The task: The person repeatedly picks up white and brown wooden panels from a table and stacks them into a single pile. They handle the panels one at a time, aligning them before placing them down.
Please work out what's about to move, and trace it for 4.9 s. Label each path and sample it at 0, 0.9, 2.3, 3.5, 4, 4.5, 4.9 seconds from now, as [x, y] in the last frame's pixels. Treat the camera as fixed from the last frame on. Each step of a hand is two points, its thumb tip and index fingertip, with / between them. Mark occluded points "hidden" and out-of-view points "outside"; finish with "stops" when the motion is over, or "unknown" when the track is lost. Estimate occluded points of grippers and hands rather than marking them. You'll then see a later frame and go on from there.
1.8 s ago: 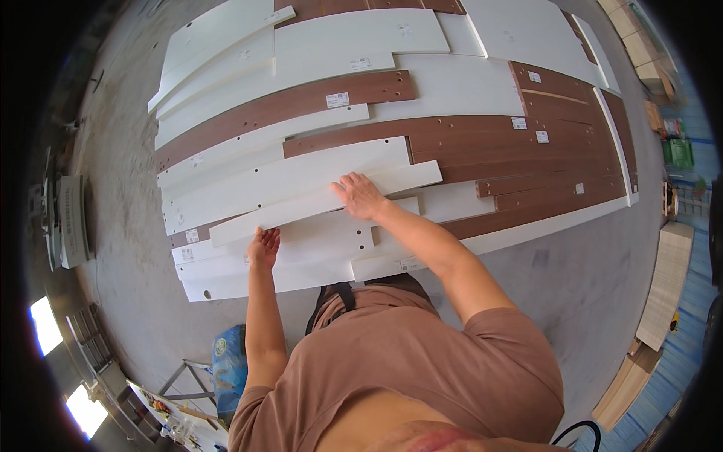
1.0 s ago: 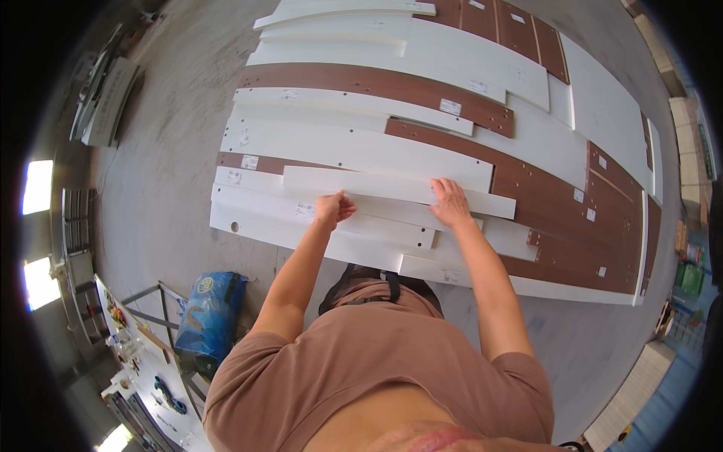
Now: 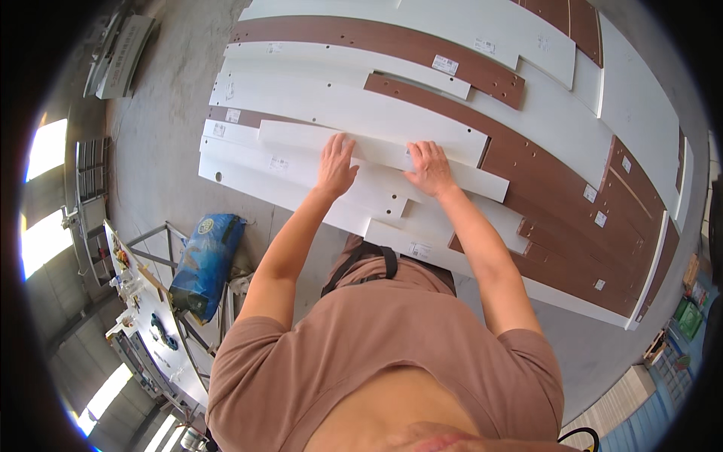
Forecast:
left hand: [357, 168]/[354, 141] [330, 129]/[319, 112] [291, 125]/[281, 119] [286, 157]/[269, 146] [298, 153]/[282, 132] [304, 154]/[299, 127] [309, 155]/[317, 127]
right hand: [409, 172]/[410, 146] [457, 138]/[473, 126] [443, 189]/[455, 181] [439, 214]/[453, 189] [437, 212]/[450, 188] [437, 212]/[451, 190] [437, 193]/[452, 167]

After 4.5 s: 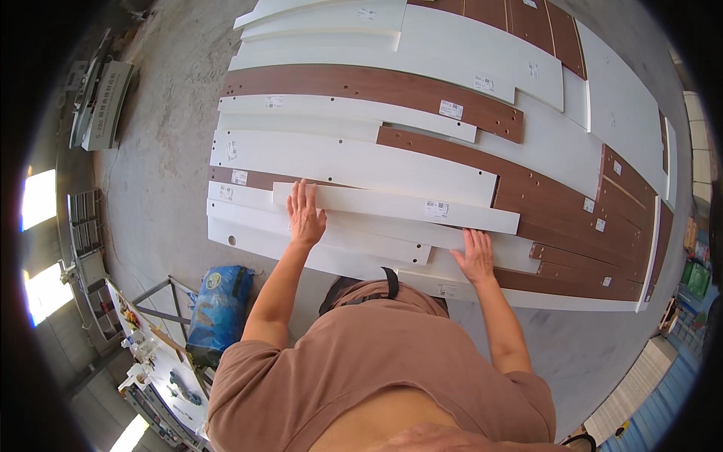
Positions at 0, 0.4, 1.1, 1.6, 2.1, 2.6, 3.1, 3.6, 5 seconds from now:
narrow white panel with off-center label: [395, 206] [397, 205] [416, 206] [433, 226] [442, 258] [508, 301] [561, 321] [597, 288] [625, 274]
left hand: [320, 211]/[312, 185] [325, 212]/[331, 184] [320, 207]/[330, 182] [345, 213]/[361, 186] [369, 228]/[388, 213] [480, 256]/[505, 249] [548, 312]/[567, 304] [581, 285]/[597, 273] [605, 279]/[614, 264]
right hand: [456, 251]/[467, 229] [455, 234]/[467, 209] [450, 226]/[465, 204] [464, 250]/[480, 229] [469, 285]/[490, 265] [503, 333]/[521, 324] [551, 349]/[566, 341] [615, 319]/[621, 315] [638, 274]/[644, 274]

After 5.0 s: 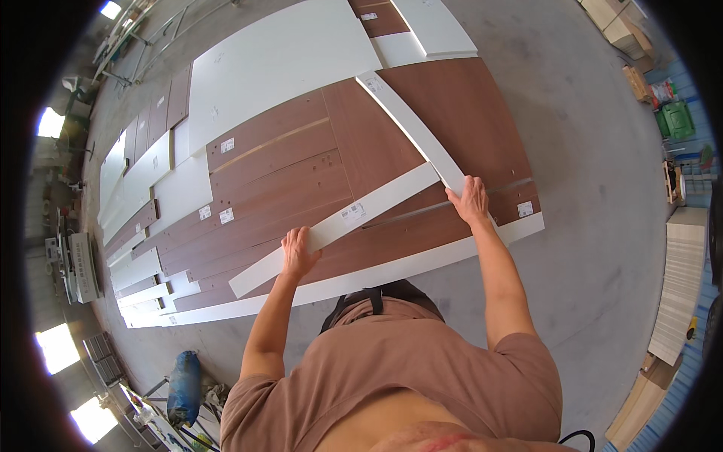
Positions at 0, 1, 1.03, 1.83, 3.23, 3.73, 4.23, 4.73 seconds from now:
narrow white panel with off-center label: [333, 228] [393, 204] [397, 203] [395, 197] [387, 200] stops
narrow white panel with end label: [426, 141] [486, 158] [485, 157] [445, 156] [415, 127] [423, 126] stops
left hand: [318, 252]/[309, 229] [374, 224]/[369, 197] [377, 223]/[372, 196] [382, 211]/[379, 188] [354, 264]/[335, 293] [347, 286]/[334, 296] [309, 320]/[311, 320] [326, 314]/[318, 314]
right hand: [449, 192]/[467, 182] [499, 207]/[503, 198] [500, 207]/[503, 198] [487, 192]/[491, 172] [463, 146]/[461, 123] [412, 205]/[413, 186] [362, 287]/[357, 273] [395, 220]/[394, 205]

